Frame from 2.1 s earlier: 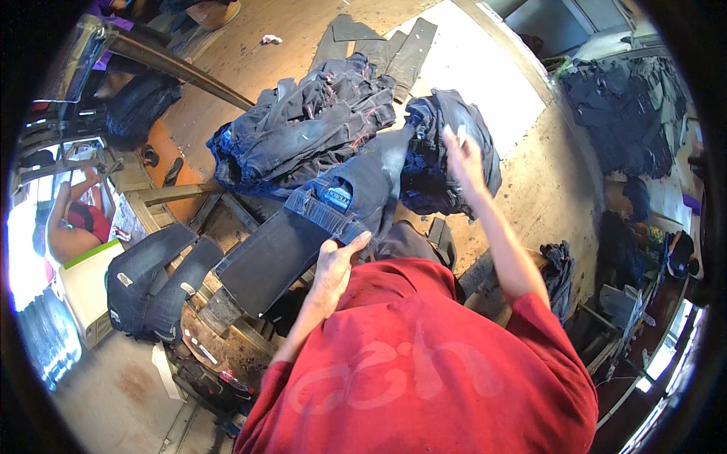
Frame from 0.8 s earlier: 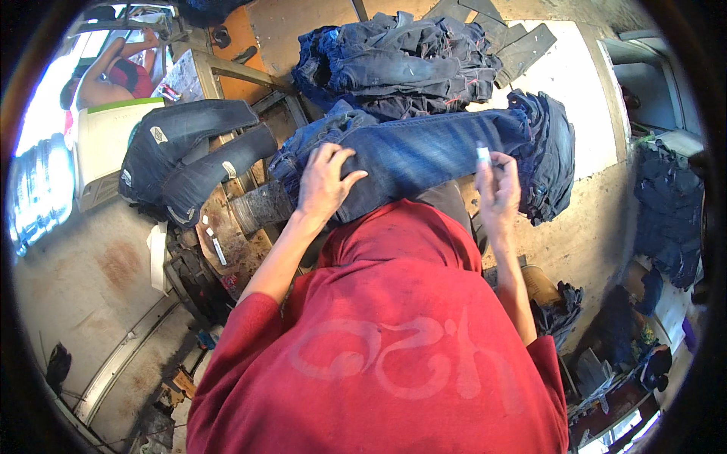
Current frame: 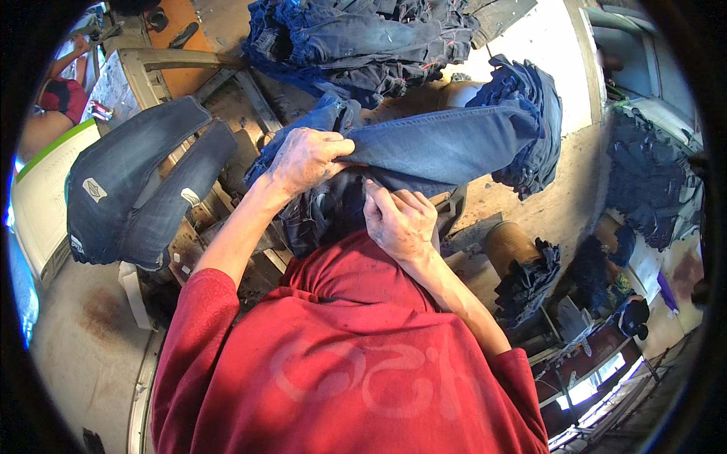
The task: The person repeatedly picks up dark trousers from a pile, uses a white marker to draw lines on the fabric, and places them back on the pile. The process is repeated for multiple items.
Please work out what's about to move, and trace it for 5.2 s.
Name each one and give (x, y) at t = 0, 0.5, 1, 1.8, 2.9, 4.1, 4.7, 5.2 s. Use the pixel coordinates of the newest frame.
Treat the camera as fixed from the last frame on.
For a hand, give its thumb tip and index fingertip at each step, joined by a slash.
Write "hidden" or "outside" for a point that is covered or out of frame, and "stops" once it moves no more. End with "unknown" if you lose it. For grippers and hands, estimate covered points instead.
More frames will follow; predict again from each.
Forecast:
white marker tool: (370, 191) (381, 209) (381, 206) (388, 207) (384, 196) (388, 191) (393, 210) hidden
dark blue jeans (first pair): (386, 157) (391, 156) (391, 154) (396, 153) (394, 152) (397, 151) (401, 153) (414, 157)
left hand: (342, 164)/(336, 155) (346, 162)/(338, 153) (349, 162)/(342, 152) (352, 158)/(345, 149) (357, 151)/(345, 146) (360, 149)/(350, 147) (363, 150)/(345, 143) (469, 111)/(425, 105)
right hand: (373, 199)/(370, 187) (376, 198)/(372, 189) (376, 198)/(373, 187) (382, 197)/(379, 187) (377, 182)/(374, 171) (383, 179)/(381, 170) (385, 198)/(380, 187) (389, 216)/(386, 206)

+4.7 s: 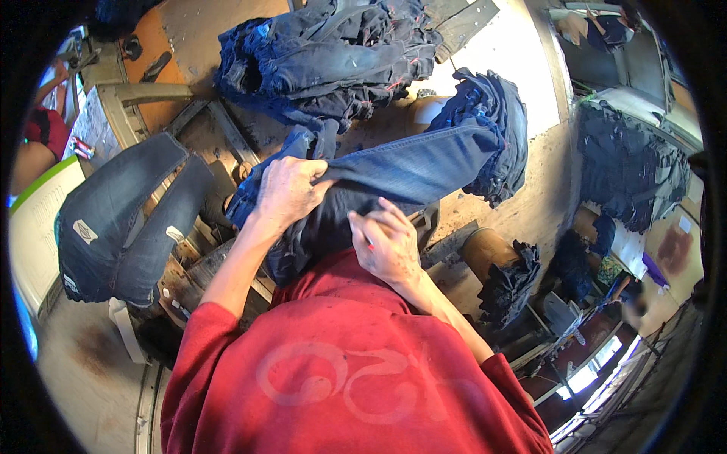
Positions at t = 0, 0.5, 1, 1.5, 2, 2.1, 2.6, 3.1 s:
white marker tool: (366, 236) hidden hidden hidden (417, 204) (419, 204) (425, 208) (431, 209)
dark blue jeans (first pair): (369, 182) (382, 184) (368, 175) (376, 174) (383, 179) stops
left hand: (333, 182)/(316, 177) (431, 133)/(390, 131) (422, 116)/(391, 125) stops
right hand: (357, 225)/(352, 215) (363, 241)/(359, 233) (399, 178)/(400, 164) (404, 193)/(405, 176) (416, 198)/(413, 185) (416, 199)/(414, 186) (418, 198)/(417, 188) (427, 202)/(429, 191)

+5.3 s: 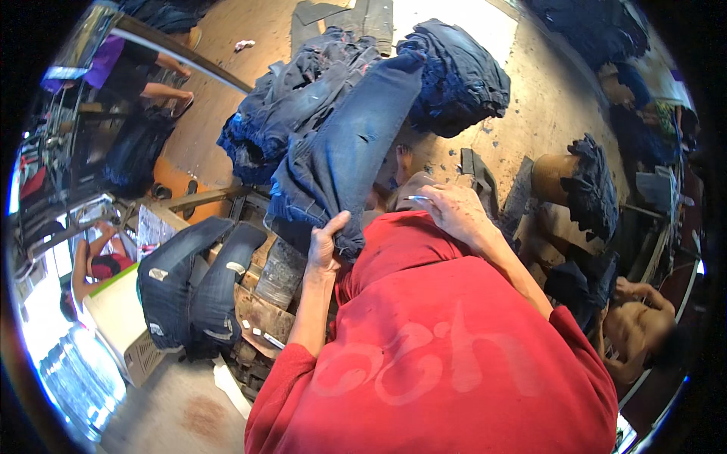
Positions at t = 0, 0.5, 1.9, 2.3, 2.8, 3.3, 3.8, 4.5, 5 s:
white marker tool: (419, 199) (414, 198) (366, 210) (414, 133) (420, 131) (377, 161) (371, 149) (372, 147) (375, 152)
dark blue jeans (first pair): (346, 153) (343, 160) (341, 160) (347, 146) (356, 131) stops
left hand: (337, 213)/(341, 209) (345, 228)/(348, 224) (336, 228)/(339, 222) (324, 191)/(333, 178) (349, 173)/(360, 172) (339, 191)/(353, 186) (337, 183)/(352, 182) stops
right hand: (420, 202)/(422, 198) (422, 201)/(416, 196) (365, 216)/(378, 210) (415, 136)/(419, 135) (421, 138)/(423, 133) (380, 175)/(386, 171) (372, 171)/(373, 160) (378, 165)/(378, 149) (382, 155)/(388, 152)

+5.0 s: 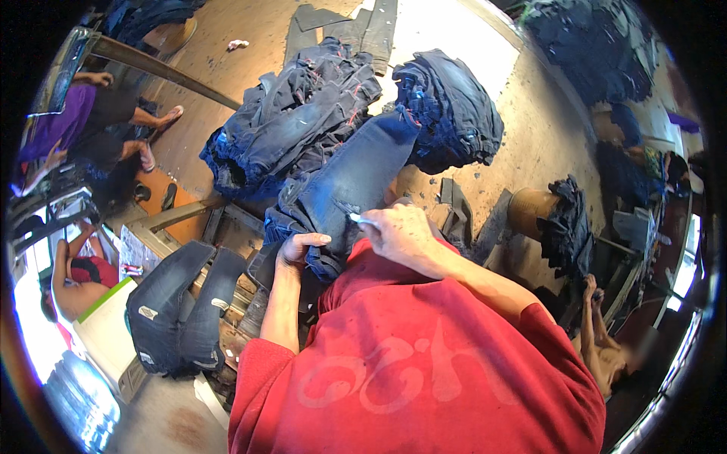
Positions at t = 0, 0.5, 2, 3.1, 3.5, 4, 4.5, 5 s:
white marker tool: (361, 219) (417, 110) hidden (433, 84) (399, 177) (327, 229) (364, 101) (359, 204)
dark blue jeans (first pair): (343, 191) (318, 216) (278, 113) stops
dark blue jeans (second pair): (454, 104) (454, 104) (454, 104) (394, 69) (363, 146) (325, 207) (333, 219) (351, 211)
left hand: (321, 239)/(332, 237) (277, 260)/(274, 253) (188, 183)/(177, 181) (394, 51)/(404, 52) (343, 142)/(353, 135) (270, 265)/(271, 262) (293, 256)/(282, 255) (323, 210)/(306, 202)
right hand: (368, 223)/(374, 219) (403, 112)/(411, 115) (480, 72)/(478, 72) (430, 93)/(437, 78) (405, 188)/(405, 171) (332, 258)/(337, 234) (358, 112)/(364, 114) (356, 210)/(356, 192)

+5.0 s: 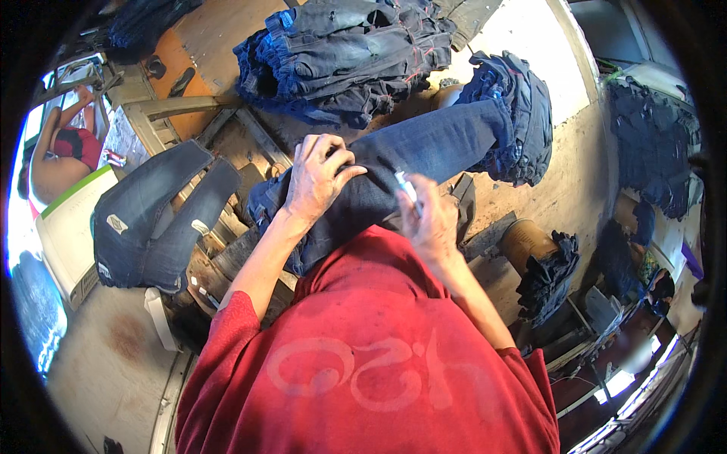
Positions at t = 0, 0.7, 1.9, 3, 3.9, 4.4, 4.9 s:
white marker tool: (408, 188) (356, 168) (365, 187) (364, 192) (371, 197) (465, 183) (448, 213)
left hand: (360, 172)/(346, 155) (355, 146)/(354, 138) (361, 144)/(349, 137) (362, 144)/(353, 137) (360, 142)/(349, 132) (314, 240)/(298, 234) (343, 229)/(347, 207)
right hand: (401, 192)/(411, 174) (356, 177)/(356, 160) (367, 194)/(365, 179) (363, 189)/(361, 178) (371, 194)/(374, 180) (458, 184)/(458, 174) (441, 216)/(450, 213)

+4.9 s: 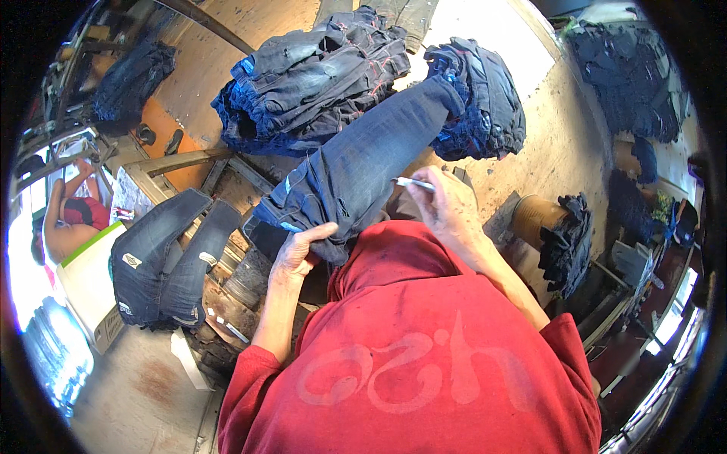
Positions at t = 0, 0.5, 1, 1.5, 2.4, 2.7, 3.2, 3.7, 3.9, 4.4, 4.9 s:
white marker tool: (415, 184) (371, 212) (383, 208) (464, 123) (365, 99) (332, 95) (393, 175) (350, 226) (341, 220) (339, 219) (339, 214)
dark blue jeans (second pair): (354, 170) (347, 173) (349, 172) (359, 166) (392, 123) (365, 160) (339, 174) (338, 177) (335, 174) stops
left hand: (328, 227)/(330, 209) (322, 239)/(328, 224) (319, 241)/(330, 232) (298, 275)/(287, 265) (376, 148)/(353, 124) (341, 232)/(333, 206) (301, 218)/(279, 209) (326, 208)/(303, 195) (318, 197)/(301, 195) (313, 197)/(304, 195) (313, 194)/(305, 195)
right hand: (409, 188)/(417, 184) (361, 217)/(373, 214) (370, 210)/(382, 212) (440, 116)/(456, 122) (384, 82)/(399, 78) (325, 114)/(337, 105) (387, 178)/(392, 160) (349, 223)/(340, 215) (336, 218)/(332, 212) (339, 219)/(334, 211) (340, 214)/(339, 212)

